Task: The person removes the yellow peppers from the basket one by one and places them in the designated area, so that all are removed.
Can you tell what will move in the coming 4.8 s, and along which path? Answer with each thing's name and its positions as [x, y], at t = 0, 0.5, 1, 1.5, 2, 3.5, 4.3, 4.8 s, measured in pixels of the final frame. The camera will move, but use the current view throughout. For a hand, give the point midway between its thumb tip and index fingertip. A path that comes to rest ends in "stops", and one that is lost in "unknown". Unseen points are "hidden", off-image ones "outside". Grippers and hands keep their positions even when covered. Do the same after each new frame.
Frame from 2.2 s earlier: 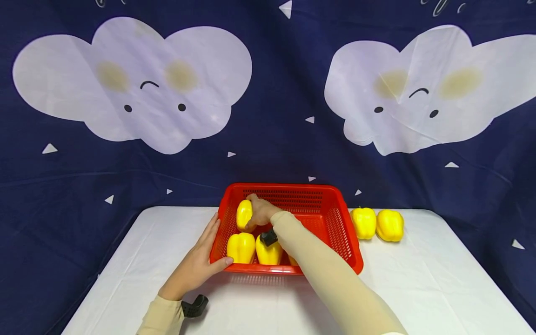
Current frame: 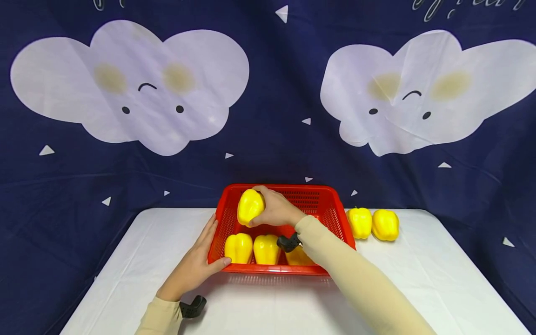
yellow bell pepper: [250, 207] [263, 210] [280, 212] [306, 215] [325, 215] [380, 218] [400, 218] [407, 216]
right hand: [251, 207] [265, 209] [282, 212] [308, 215] [329, 216] [386, 219] [407, 220] [415, 218]

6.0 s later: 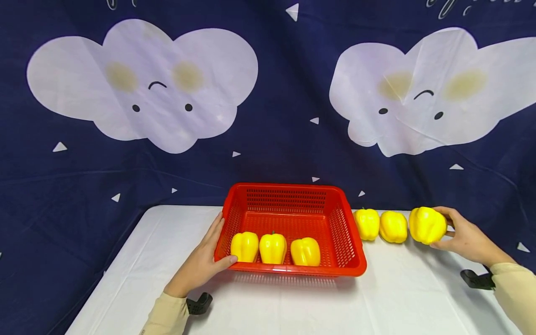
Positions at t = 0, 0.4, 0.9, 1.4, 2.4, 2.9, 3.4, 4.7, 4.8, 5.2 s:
right hand: [433, 228] [432, 231] [430, 234] [428, 233] [430, 229] [429, 221] [412, 210] [338, 209] [332, 209] [315, 209]

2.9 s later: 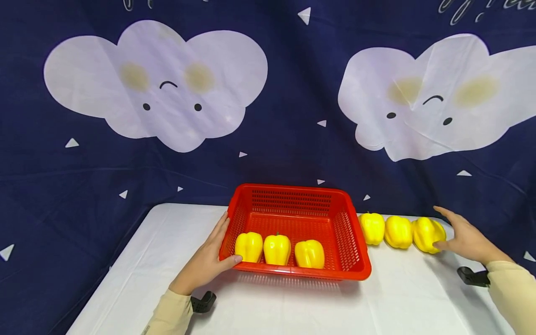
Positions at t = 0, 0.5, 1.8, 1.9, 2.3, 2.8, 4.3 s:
right hand: [435, 227] [418, 215] [343, 212] [338, 211] [321, 211] [308, 230] [308, 260]

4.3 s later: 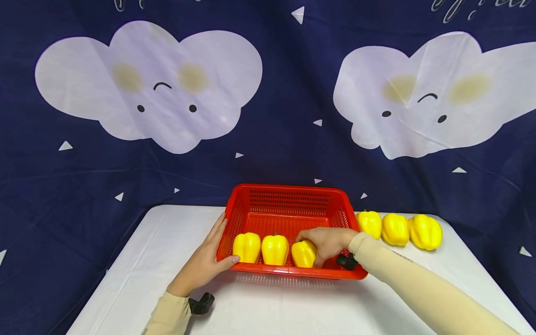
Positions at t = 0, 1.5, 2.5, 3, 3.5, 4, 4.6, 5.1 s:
yellow bell pepper: [305, 254] [324, 230] [352, 235] [372, 243] [388, 247] [397, 248] [387, 253] [381, 258]
right hand: [306, 259] [324, 232] [354, 235] [375, 244] [392, 251] [401, 251] [393, 254] [384, 259]

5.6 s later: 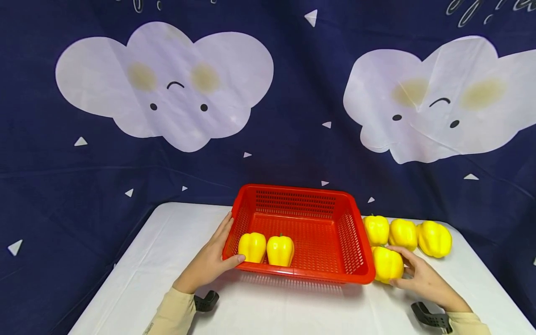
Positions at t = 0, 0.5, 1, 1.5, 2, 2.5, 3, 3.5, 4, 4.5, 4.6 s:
right hand: [388, 265] [388, 262] [387, 259] [388, 260] [398, 254] [394, 242] [367, 227] [336, 216] [316, 209] [292, 216] [289, 219]

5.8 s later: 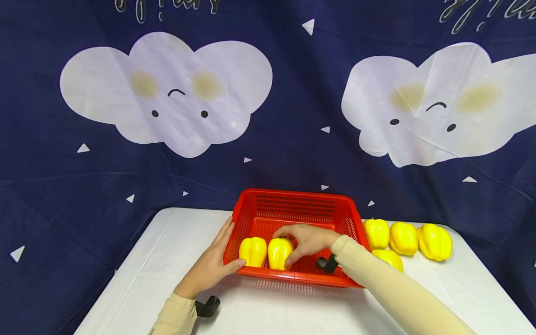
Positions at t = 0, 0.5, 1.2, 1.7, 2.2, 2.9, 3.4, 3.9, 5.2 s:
yellow bell pepper: [281, 254] [280, 253] [280, 252] [283, 247] [287, 239] [302, 231] [321, 234] [339, 237] [389, 253]
right hand: [279, 253] [277, 254] [276, 254] [279, 248] [285, 239] [301, 232] [322, 233] [342, 237] [391, 255]

